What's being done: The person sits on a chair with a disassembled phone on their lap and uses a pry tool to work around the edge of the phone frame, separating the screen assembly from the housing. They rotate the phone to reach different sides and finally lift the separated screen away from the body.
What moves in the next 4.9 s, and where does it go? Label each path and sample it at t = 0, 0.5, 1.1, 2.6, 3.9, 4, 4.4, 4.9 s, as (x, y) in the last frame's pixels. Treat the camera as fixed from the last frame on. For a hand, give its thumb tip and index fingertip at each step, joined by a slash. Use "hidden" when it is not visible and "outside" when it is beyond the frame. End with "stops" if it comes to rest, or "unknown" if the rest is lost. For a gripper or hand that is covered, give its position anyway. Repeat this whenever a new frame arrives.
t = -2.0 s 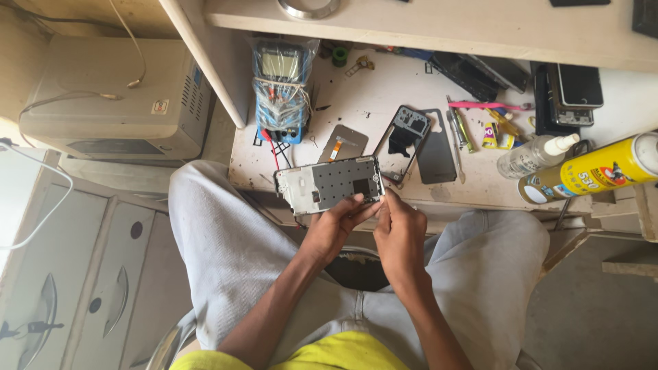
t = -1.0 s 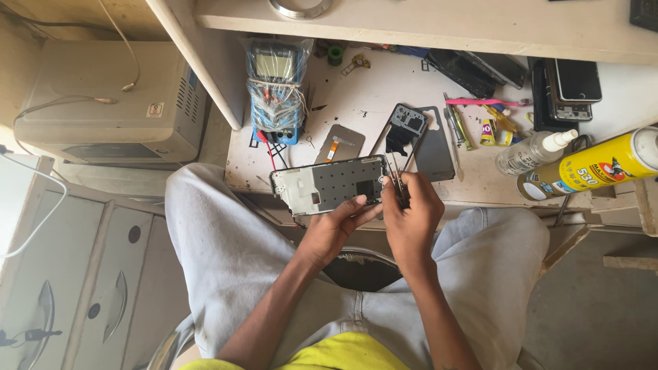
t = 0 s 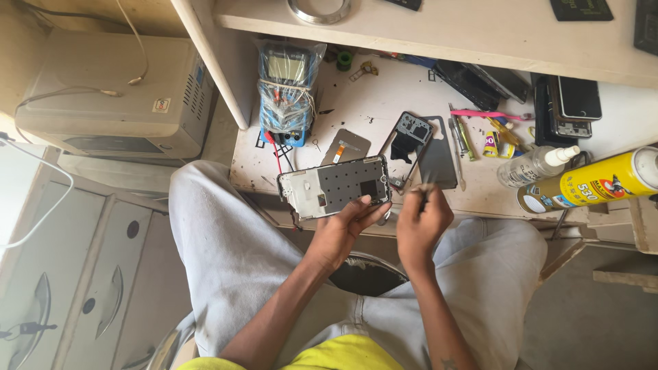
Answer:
silver and grey phone frame: (334, 187) (333, 184) (337, 188) (334, 186) (350, 185) (346, 180) (334, 171) (349, 173)
metal tweezers: (426, 191) (415, 174) (407, 178) (408, 186) (418, 184) (424, 178) (402, 167) (410, 167)
left hand: (358, 202)/(364, 198) (361, 197)/(368, 189) (361, 204)/(369, 193) (363, 199)/(366, 187) (375, 201)/(381, 193) (369, 196)/(373, 189) (359, 180)/(366, 177) (371, 188)/(377, 180)
right hand: (417, 189)/(415, 196) (404, 181)/(402, 177) (392, 185)/(394, 187) (403, 188)/(407, 193) (409, 181)/(415, 191) (415, 174)/(418, 186) (391, 159)/(389, 163) (396, 167)/(399, 166)

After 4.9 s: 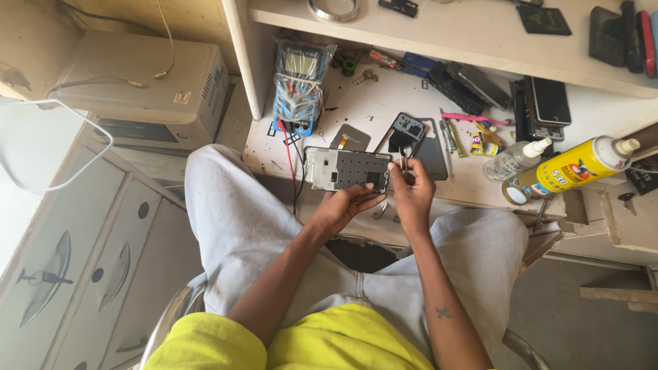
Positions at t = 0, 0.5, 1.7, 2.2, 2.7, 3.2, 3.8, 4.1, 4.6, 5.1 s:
metal tweezers: (405, 166) (401, 172) (400, 171) (405, 170) (392, 172) (387, 171) (387, 171) (389, 172) (388, 177) (385, 184)
right hand: (392, 165)/(395, 166) (395, 171)/(400, 171) (392, 173)/(400, 179) (394, 163)/(394, 174) (388, 175)/(388, 166) (386, 175)/(386, 175) (384, 174)/(386, 178) (385, 178)/(387, 180) (384, 187)/(386, 183) (382, 187)/(382, 190)

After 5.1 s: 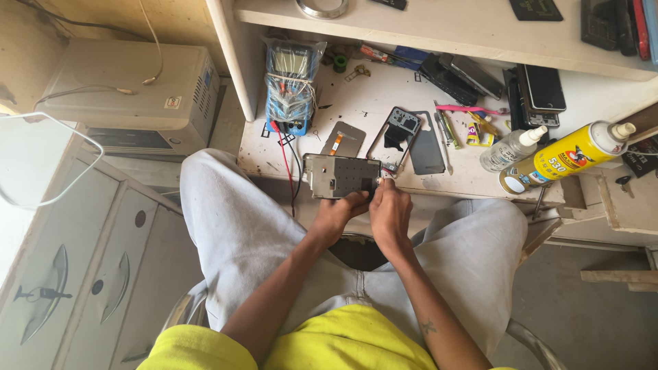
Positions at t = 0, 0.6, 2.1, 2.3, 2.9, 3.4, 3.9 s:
metal tweezers: (382, 180) (380, 187) (394, 175) (392, 174) (393, 173) (394, 173) (398, 170)
right hand: (380, 183)/(380, 186) (375, 185)/(375, 191) (387, 174)/(394, 178) (386, 174)/(392, 176) (385, 173)/(393, 177) (386, 173)/(393, 177) (387, 167)/(389, 168)

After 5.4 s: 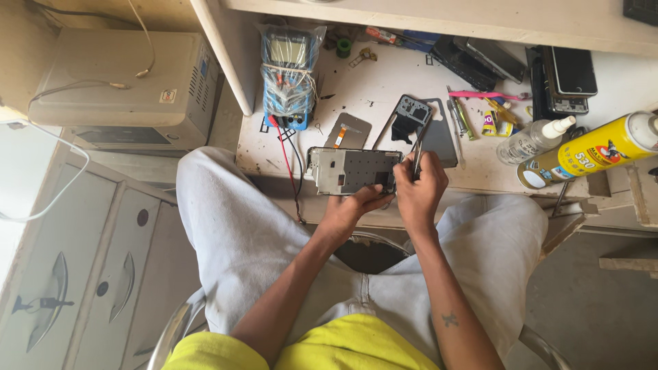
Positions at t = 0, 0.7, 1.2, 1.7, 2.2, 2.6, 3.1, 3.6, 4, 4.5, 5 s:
silver and grey phone frame: (355, 172) (307, 161) (326, 165) (332, 168) (336, 169) (342, 171) (343, 170) (352, 166) (357, 159) (355, 158) (334, 160)
metal tweezers: (416, 162) (395, 171) (404, 161) (399, 163) (402, 161) (414, 158) (416, 161) (408, 170) (411, 174) (411, 176) (391, 191)
left hand: (375, 189)/(379, 182) (334, 169)/(338, 165) (350, 177)/(356, 174) (355, 183)/(362, 178) (358, 185)/(366, 175) (360, 189)/(366, 180) (360, 188)/(364, 182) (364, 182)/(366, 174) (343, 166)/(342, 163) (342, 165)/(340, 162) (353, 173)/(351, 159)
right hand: (402, 165)/(409, 167) (387, 177)/(389, 167) (391, 159)/(387, 160) (384, 160)/(389, 162) (388, 158)/(390, 154) (394, 163)/(399, 164) (403, 160)/(404, 163) (400, 164)/(400, 161) (407, 166)/(403, 160) (408, 167)/(404, 157) (384, 174)/(379, 170)

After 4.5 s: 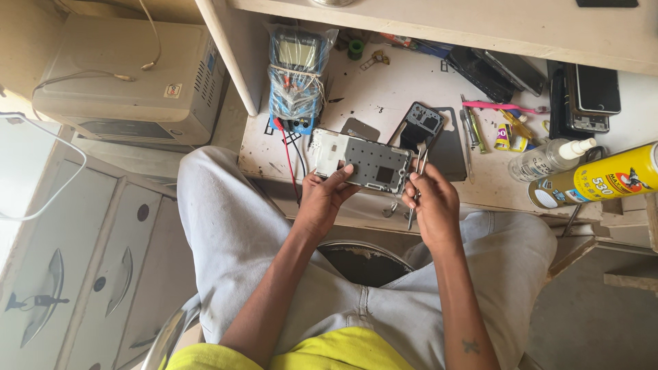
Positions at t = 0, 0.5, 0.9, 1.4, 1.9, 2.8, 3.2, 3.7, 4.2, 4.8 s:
silver and grey phone frame: (361, 162) (339, 163) (325, 162) (323, 161) (325, 165) (336, 177) (332, 169) (336, 170) (339, 174) (345, 174)
metal tweezers: (416, 185) (395, 199) (393, 196) (379, 185) (380, 184) (396, 181) stops
left hand: (347, 169)/(345, 166) (357, 178)/(357, 164) (352, 168)/(357, 163) (350, 167)/(357, 163) (355, 171)/(358, 167) (361, 185)/(366, 177) (359, 177)/(364, 174) (362, 179)/(367, 176) (366, 184)/(369, 178) (369, 187)/(372, 179)
right hand: (414, 175)/(411, 164) (389, 181)/(385, 176) (390, 185)/(384, 169) (378, 192)/(376, 182) (375, 194)/(374, 196) (392, 181)/(391, 184) (385, 186)/(386, 183) (388, 185)/(388, 176) (392, 186)/(390, 172) (392, 184)/(391, 182)

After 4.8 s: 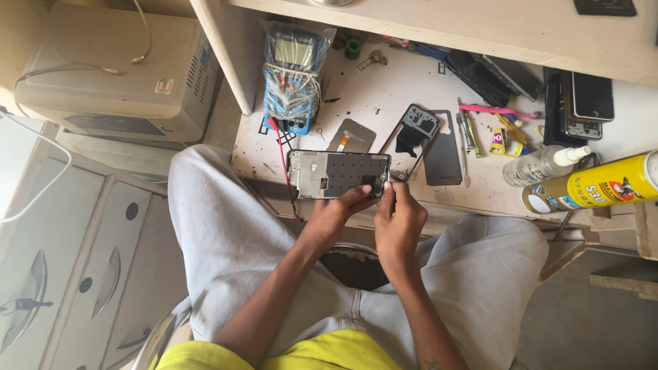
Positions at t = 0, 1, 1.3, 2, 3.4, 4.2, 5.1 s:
silver and grey phone frame: (339, 175) (327, 170) (328, 171) (339, 175) (355, 169) (360, 171) (351, 157)
metal tweezers: (389, 183) (383, 181) (385, 182) (390, 179) (400, 178) (418, 182) (389, 188)
left hand: (364, 188)/(366, 180) (353, 180)/(358, 173) (353, 182)/(356, 172) (363, 190)/(366, 182) (374, 189)/(374, 180) (372, 195)/(370, 176) (370, 175)/(360, 162)
right hand: (387, 186)/(386, 184) (381, 184)/(382, 171) (382, 182)/(382, 170) (388, 183)/(387, 182) (398, 182)/(397, 189) (408, 182)/(409, 187) (379, 198)/(387, 203)

